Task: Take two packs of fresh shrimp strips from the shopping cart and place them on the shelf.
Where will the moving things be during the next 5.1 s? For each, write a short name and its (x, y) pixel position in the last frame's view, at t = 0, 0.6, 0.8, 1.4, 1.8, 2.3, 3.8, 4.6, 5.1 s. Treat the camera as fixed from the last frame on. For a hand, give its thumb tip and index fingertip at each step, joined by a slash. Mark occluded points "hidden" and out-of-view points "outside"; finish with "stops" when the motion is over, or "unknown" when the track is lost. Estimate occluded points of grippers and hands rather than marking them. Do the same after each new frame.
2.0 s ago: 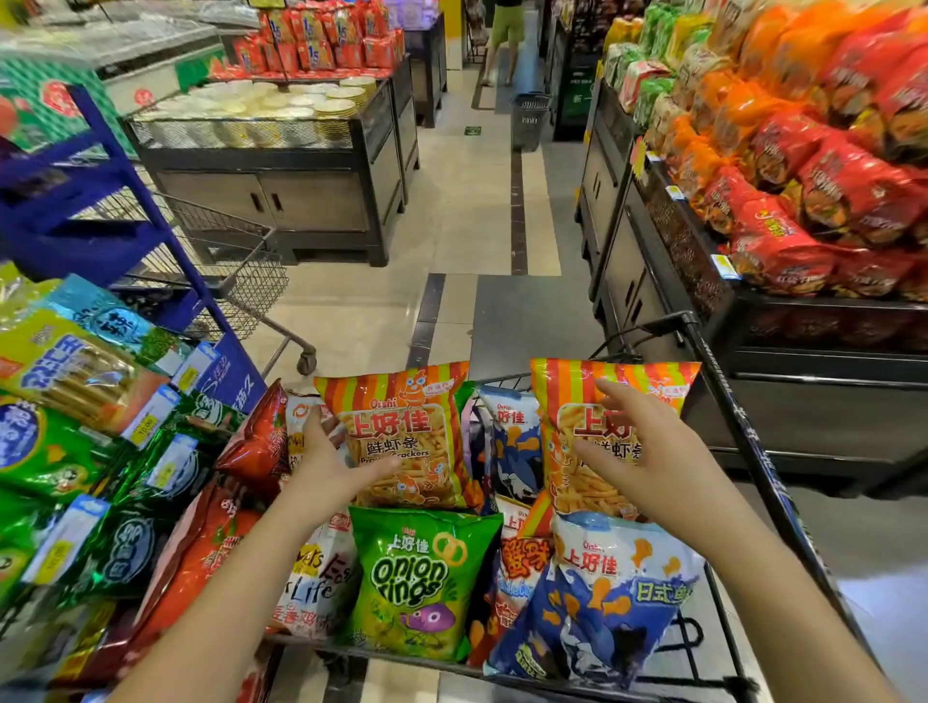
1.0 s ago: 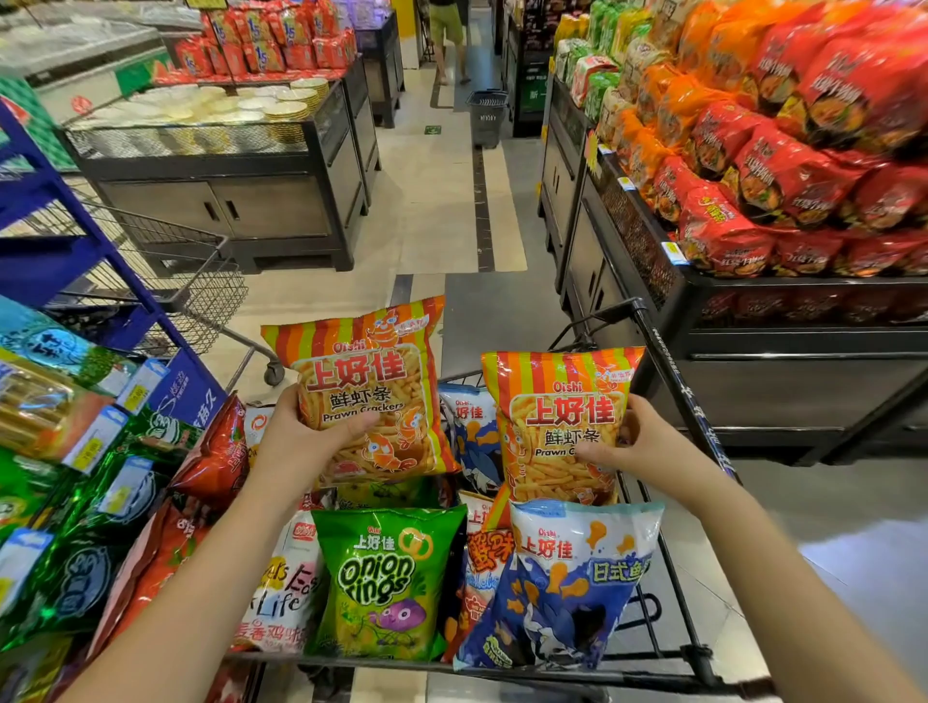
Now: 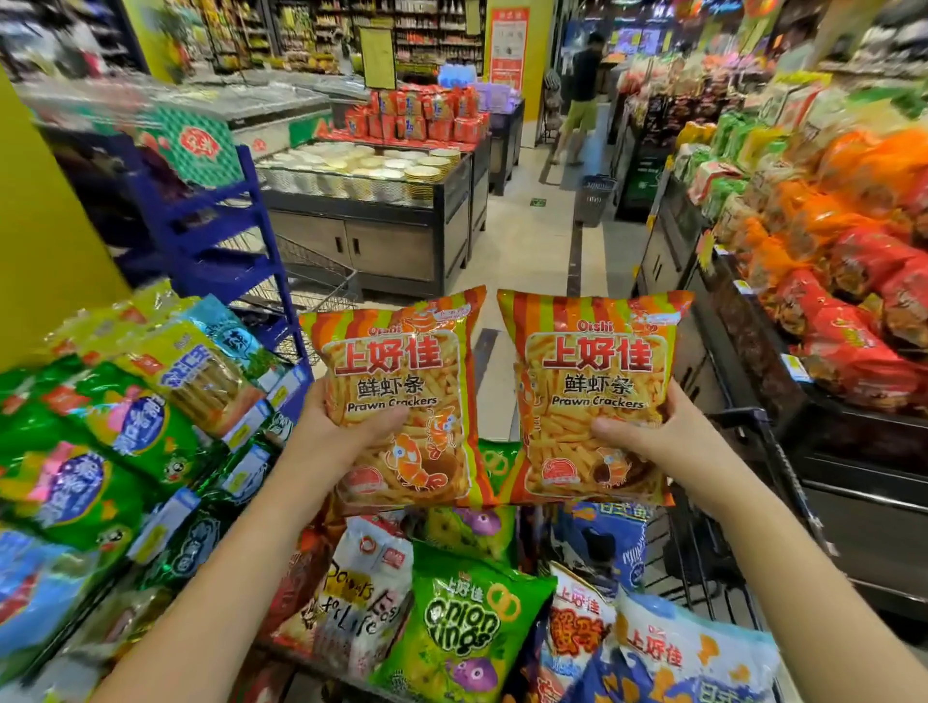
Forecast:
orange striped prawn cracker bag: (399, 403) (143, 613) outside hidden hidden hidden hidden hidden hidden
orange striped prawn cracker bag: (592, 399) (416, 446) (287, 580) hidden hidden hidden hidden hidden hidden
left hand: (412, 410)/(364, 376) (122, 619)/outside outside unknown
right hand: (591, 430)/(614, 377) (423, 468)/(420, 393) (301, 634)/(288, 501) unknown

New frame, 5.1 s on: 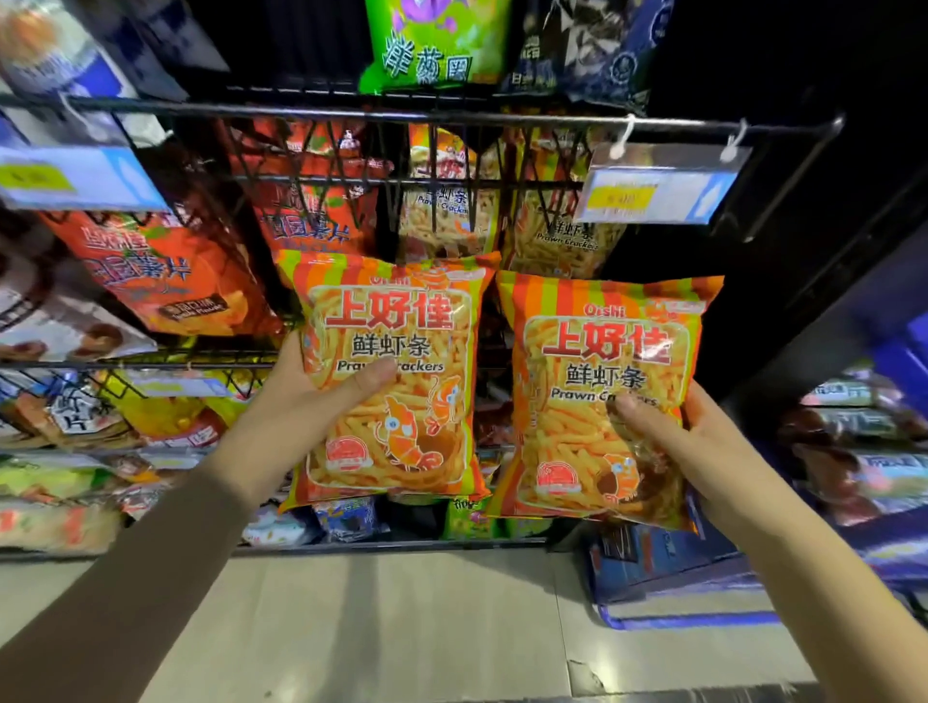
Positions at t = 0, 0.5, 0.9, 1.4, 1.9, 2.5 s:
orange striped prawn cracker bag: (389, 381) (380, 354) (381, 353) (399, 356) (405, 350) (404, 345)
orange striped prawn cracker bag: (602, 399) (590, 328) (584, 272) (578, 248) (573, 269) (577, 280)
left hand: (393, 360)/(346, 314) (381, 326)/(341, 285) (385, 332)/(353, 289) (400, 332)/(366, 290) (405, 325)/(368, 279) (403, 323)/(368, 278)
right hand: (619, 405)/(622, 368) (611, 311)/(600, 302) (604, 244)/(594, 244) (590, 224)/(599, 201) (580, 275)/(584, 239) (582, 293)/(591, 266)

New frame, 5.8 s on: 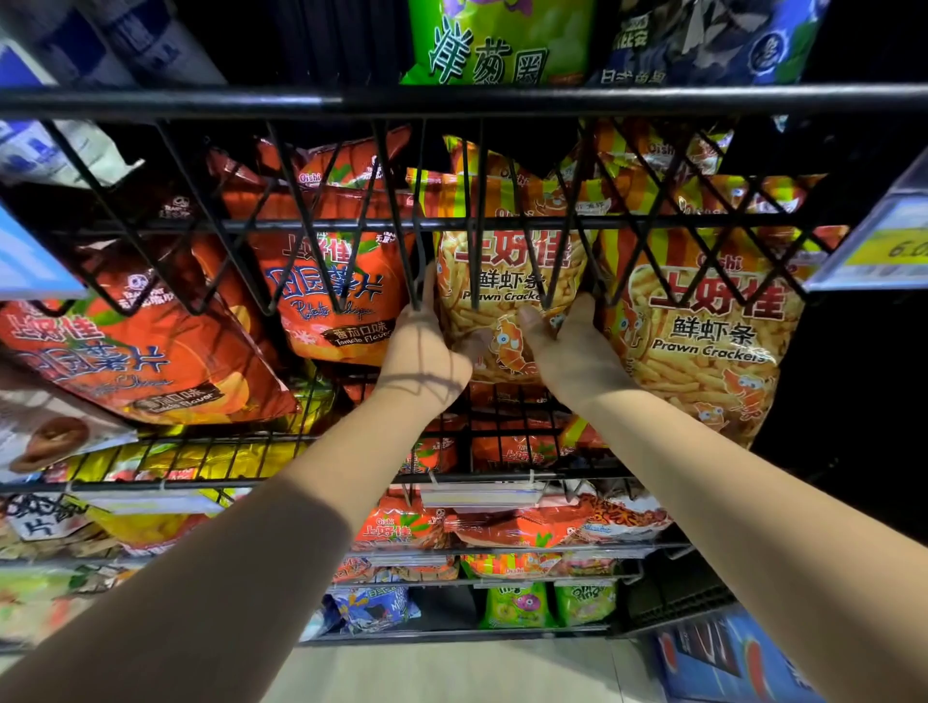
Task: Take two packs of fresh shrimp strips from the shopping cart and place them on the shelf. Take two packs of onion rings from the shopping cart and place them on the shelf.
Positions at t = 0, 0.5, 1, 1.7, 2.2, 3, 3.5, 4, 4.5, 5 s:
orange striped prawn cracker bag: (508, 275) (507, 276) (513, 295) (539, 309) (539, 309) hidden hidden hidden hidden hidden
right hand: (528, 301)/(581, 290) (531, 299)/(588, 290) (535, 393)/(569, 315) unknown

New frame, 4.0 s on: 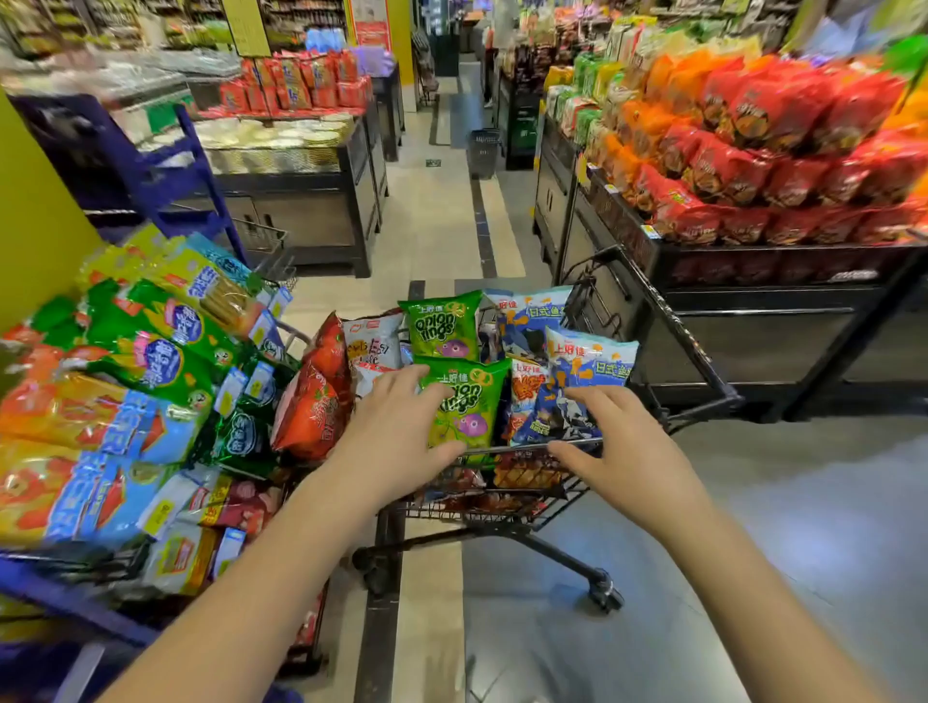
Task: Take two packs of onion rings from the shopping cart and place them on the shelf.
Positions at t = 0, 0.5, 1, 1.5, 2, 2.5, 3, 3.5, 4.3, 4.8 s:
green onion rings bag: (464, 409) (464, 409) (464, 409) (461, 407) (440, 386) (376, 343) (348, 337) (338, 338) (288, 360) (217, 642)
green onion rings bag: (441, 328) (441, 328) (441, 328) (441, 328) (441, 328) (442, 332) (441, 334) (440, 299) (385, 303) (294, 439)
left hand: (465, 442)/(450, 385) (461, 390)/(441, 355) (441, 417)/(414, 389) (461, 422)/(438, 399) (431, 391)/(421, 381) (368, 329)/(363, 346) (339, 325)/(338, 338) (326, 329)/(329, 337) (279, 344)/(254, 367) (181, 682)/(176, 678)
right hand: (552, 441)/(567, 386) (519, 376)/(526, 340) (470, 365)/(480, 341) (477, 356)/(484, 335) (470, 318)/(479, 305) (446, 341)/(471, 332) (432, 342)/(461, 337) (433, 309)/(451, 296) (386, 288)/(386, 283) (307, 426)/(281, 418)

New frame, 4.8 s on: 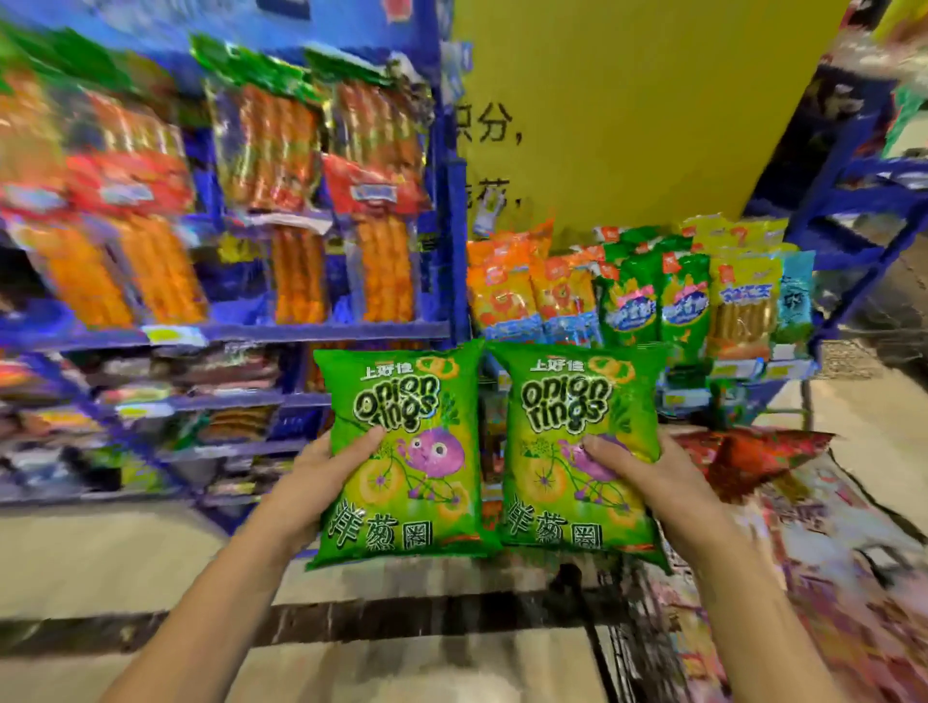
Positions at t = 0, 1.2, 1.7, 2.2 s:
green onion rings bag: (403, 452) outside outside outside
green onion rings bag: (577, 446) outside outside outside
left hand: (382, 440)/(391, 438) outside outside outside
right hand: (583, 451)/(596, 426) outside outside outside

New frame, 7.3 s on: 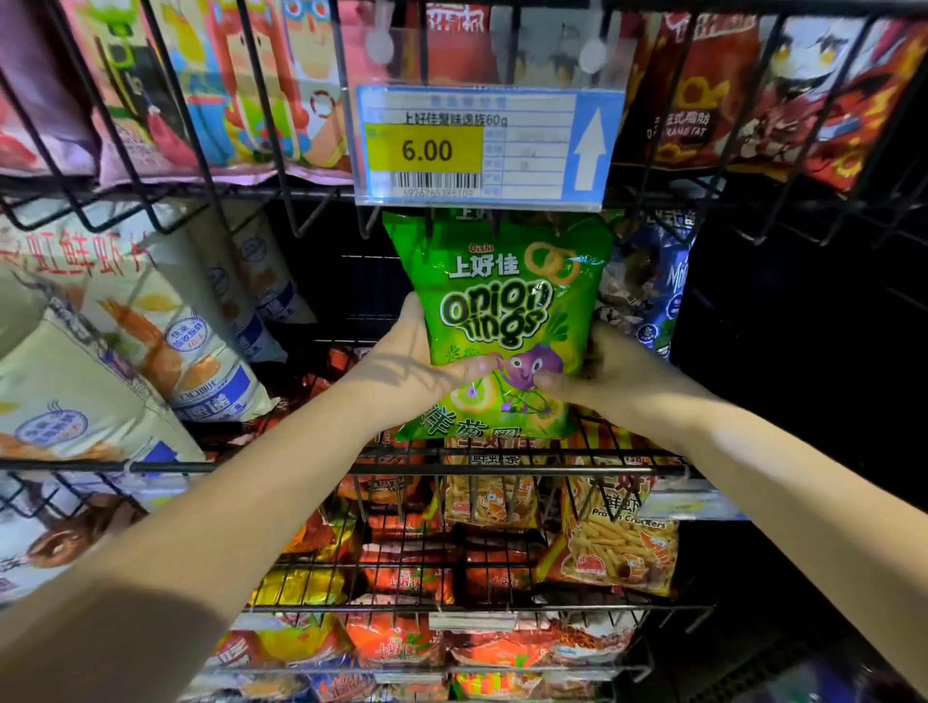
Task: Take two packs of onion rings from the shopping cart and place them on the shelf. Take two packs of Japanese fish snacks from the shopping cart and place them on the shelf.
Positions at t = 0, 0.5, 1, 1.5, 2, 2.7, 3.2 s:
green onion rings bag: (496, 326) (514, 332) (580, 369) hidden hidden hidden hidden
left hand: (476, 367)/(438, 301) (495, 395)/(419, 318) outside unknown
right hand: (526, 378)/(539, 335) (587, 402)/(618, 342) outside unknown

